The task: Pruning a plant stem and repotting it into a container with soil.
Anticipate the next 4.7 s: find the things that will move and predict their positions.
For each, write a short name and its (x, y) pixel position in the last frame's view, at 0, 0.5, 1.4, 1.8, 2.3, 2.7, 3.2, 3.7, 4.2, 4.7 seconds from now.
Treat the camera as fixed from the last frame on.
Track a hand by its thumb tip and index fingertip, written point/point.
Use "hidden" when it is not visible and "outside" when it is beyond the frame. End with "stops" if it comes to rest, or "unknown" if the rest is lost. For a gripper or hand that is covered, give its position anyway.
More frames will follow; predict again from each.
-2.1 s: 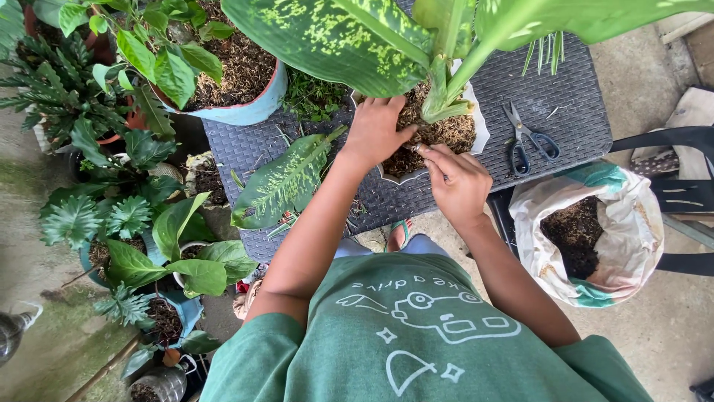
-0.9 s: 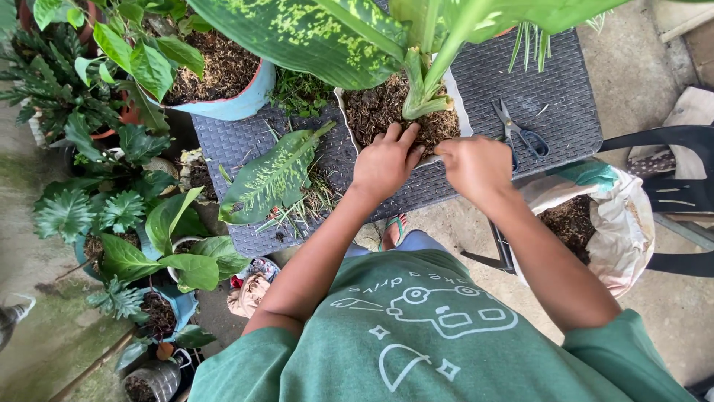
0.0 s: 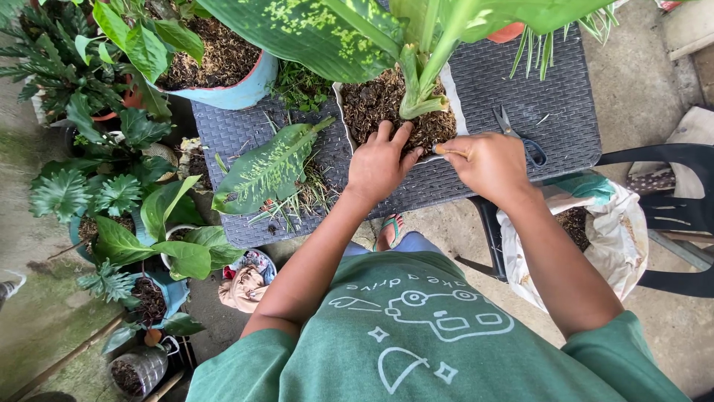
small wooden-handled trowel: (442, 151) (437, 137) (474, 131) (456, 147) (462, 145) (475, 105) hidden hidden hidden (458, 131)
left hand: (420, 152)/(408, 123) (406, 155)/(407, 120) (450, 162)/(430, 135) (444, 160)/(428, 135) (436, 151)/(429, 126) (424, 151)/(414, 129) (465, 151)/(443, 127) (463, 147)/(442, 132) (450, 157)/(439, 145) (437, 153)/(425, 134)
right hand: (446, 157)/(440, 148) (444, 145)/(440, 135) (480, 138)/(479, 137) (457, 147)/(464, 152) (462, 147)/(478, 155) (481, 110)/(480, 104) (469, 83)/(474, 82) (483, 110)/(484, 108) (491, 139)/(494, 140) (468, 136)/(462, 136)

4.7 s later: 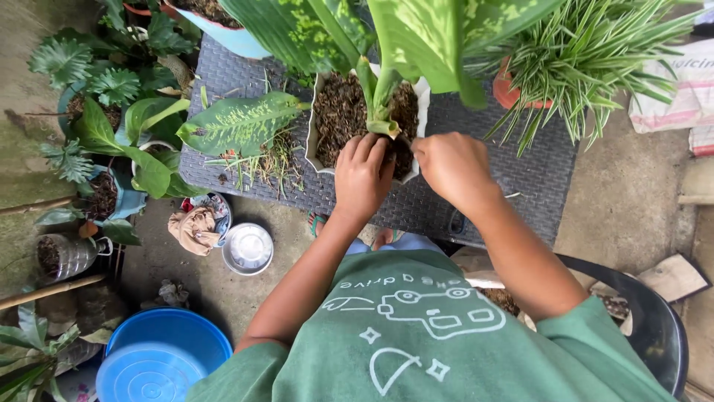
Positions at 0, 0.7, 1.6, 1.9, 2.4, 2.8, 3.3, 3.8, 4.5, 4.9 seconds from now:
small wooden-handled trowel: (414, 145) (415, 169) (413, 164) (442, 122) (414, 119) (422, 131) (423, 104) (432, 128) (382, 162) (360, 150)
left hand: (390, 159)/(384, 136) (397, 160)/(397, 133) (393, 156)/(389, 131) (358, 128)/(356, 107) (373, 91)/(372, 70) (371, 91)/(372, 78) (359, 101)/(342, 75) (361, 107)/(361, 80) (362, 114)/(368, 99) (350, 103)/(359, 86)
right hand: (419, 153)/(417, 153) (403, 107)/(404, 91) (416, 159)/(414, 150) (442, 136)/(434, 124) (414, 121)/(413, 120) (428, 129)/(430, 124) (420, 102)/(427, 102) (428, 131)/(431, 125) (378, 171)/(383, 161) (364, 163)/(369, 155)

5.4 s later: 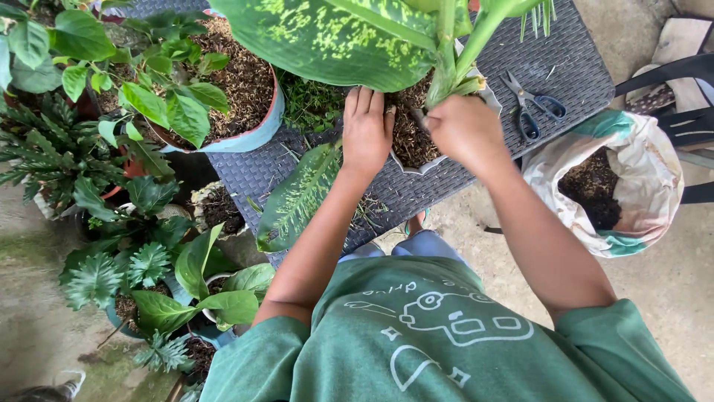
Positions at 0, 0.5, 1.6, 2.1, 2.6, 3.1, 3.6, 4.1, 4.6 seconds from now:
small wooden-handled trowel: (424, 118) (414, 123) (399, 117) (415, 141) (395, 126) (416, 126) (416, 144) (416, 141) (427, 123)
left hand: (388, 115)/(378, 84) (394, 110)/(377, 79) (360, 92)/(366, 73) (363, 100)/(372, 80) (364, 104)/(376, 76) (364, 109)/(373, 92) (366, 115)/(376, 81) (365, 113)/(373, 75) (397, 124)/(410, 103)
right hand: (426, 126)/(432, 129) (415, 125)/(411, 122) (413, 131)/(406, 124) (421, 147)/(411, 140) (405, 135)/(400, 128) (430, 143)/(421, 137) (427, 157)/(419, 156) (423, 151)/(418, 140) (436, 132)/(431, 118)

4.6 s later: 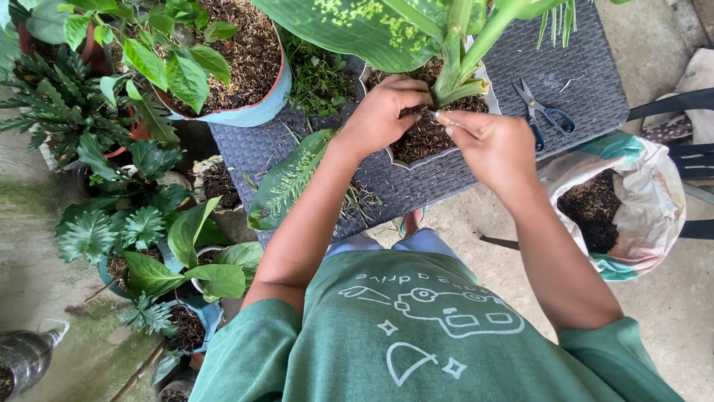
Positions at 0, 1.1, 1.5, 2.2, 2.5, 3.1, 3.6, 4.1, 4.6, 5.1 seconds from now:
small wooden-handled trowel: (443, 119) (358, 183) (382, 185) (416, 115) (416, 117) (372, 199) (365, 183) (326, 171) stops
left hand: (413, 117)/(428, 98) (383, 99)/(382, 92) (381, 128)/(376, 117) (401, 130)/(400, 122) (390, 81)/(392, 69) (408, 99)/(411, 81) (415, 115)/(415, 84) (413, 82)/(400, 56) (435, 100)/(406, 68) (431, 119)/(399, 75)
right hand: (450, 129)/(447, 115) (353, 189)/(353, 185) (392, 196)/(380, 183) (424, 126)/(417, 108) (421, 134)/(412, 116) (384, 202)/(372, 190) (379, 190)/(384, 180) (460, 56)/(449, 41) (465, 110)/(470, 64) (457, 99)/(454, 70)

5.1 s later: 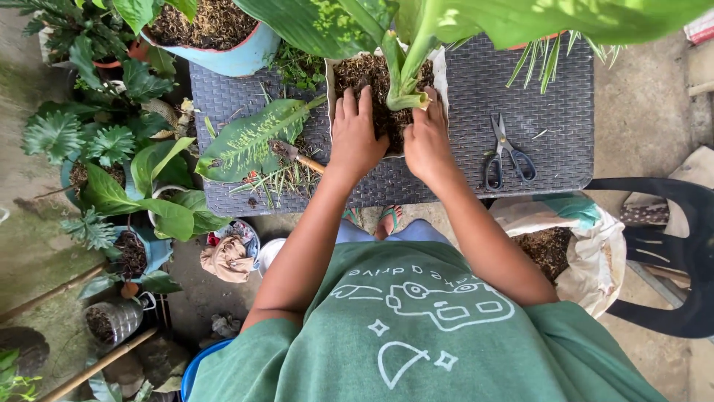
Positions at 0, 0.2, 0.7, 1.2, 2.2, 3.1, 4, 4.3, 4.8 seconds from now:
handful of dark soil: hidden hidden hidden (335, 110) (587, 320) hidden hidden hidden hidden
handful of light brown potting mix: hidden hidden hidden hidden hidden hidden (634, 280) (631, 237) (437, 163)
left hand: (386, 137)/(363, 85) (384, 147)/(362, 92) (360, 144)/(362, 107) (350, 117)/(340, 96) (589, 320)/(590, 300) (533, 274)/(543, 251) (636, 280)/(631, 280) (638, 233)/(637, 234) (434, 148)/(436, 143)
right hand: (414, 126)/(417, 97) (400, 135)/(415, 104) (376, 145)/(400, 107) (388, 131)/(401, 113) (604, 340)/(603, 329) (563, 265)/(573, 261) (621, 288)/(611, 277) (628, 232)/(618, 224) (455, 140)/(441, 138)

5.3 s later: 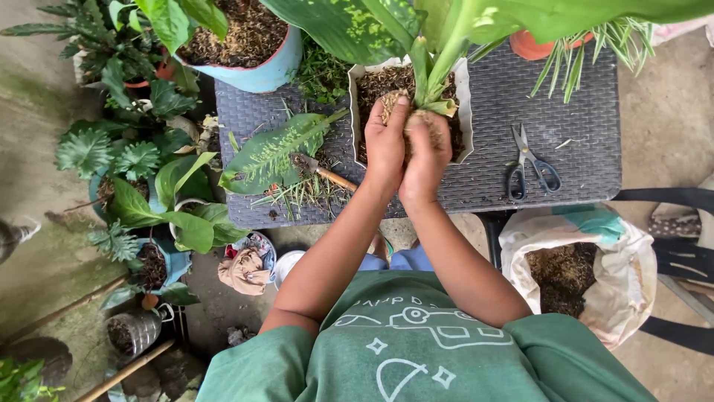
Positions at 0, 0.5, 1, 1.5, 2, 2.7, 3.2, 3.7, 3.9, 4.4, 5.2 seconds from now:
small wooden-handled trowel: (322, 172) (322, 172) (322, 172) (322, 172) (322, 172) (336, 165) (346, 159) (348, 163) (384, 170) (484, 133) (475, 117)
handful of light brown potting mix: (404, 114) (430, 121) (443, 104) (440, 100) (438, 98) (431, 107) stops
left hand: (401, 101)/(406, 97) (396, 98)/(395, 91) (397, 64)/(391, 54) (419, 119)/(414, 74) (413, 139)/(413, 102) (401, 112)/(393, 111) (325, 140)/(330, 152) (334, 164)/(316, 159) (362, 150)/(334, 133) (444, 132)/(440, 125) (454, 142)/(443, 114)
right hand: (419, 120)/(417, 114) (451, 124)/(464, 115) (489, 60)/(477, 57) (452, 108)/(448, 98) (462, 128)/(454, 118) (451, 136)/(441, 132) (371, 182)/(359, 180) (362, 183)/(360, 171) (397, 191)/(393, 178) (508, 142)/(502, 134) (486, 123)/(489, 122)

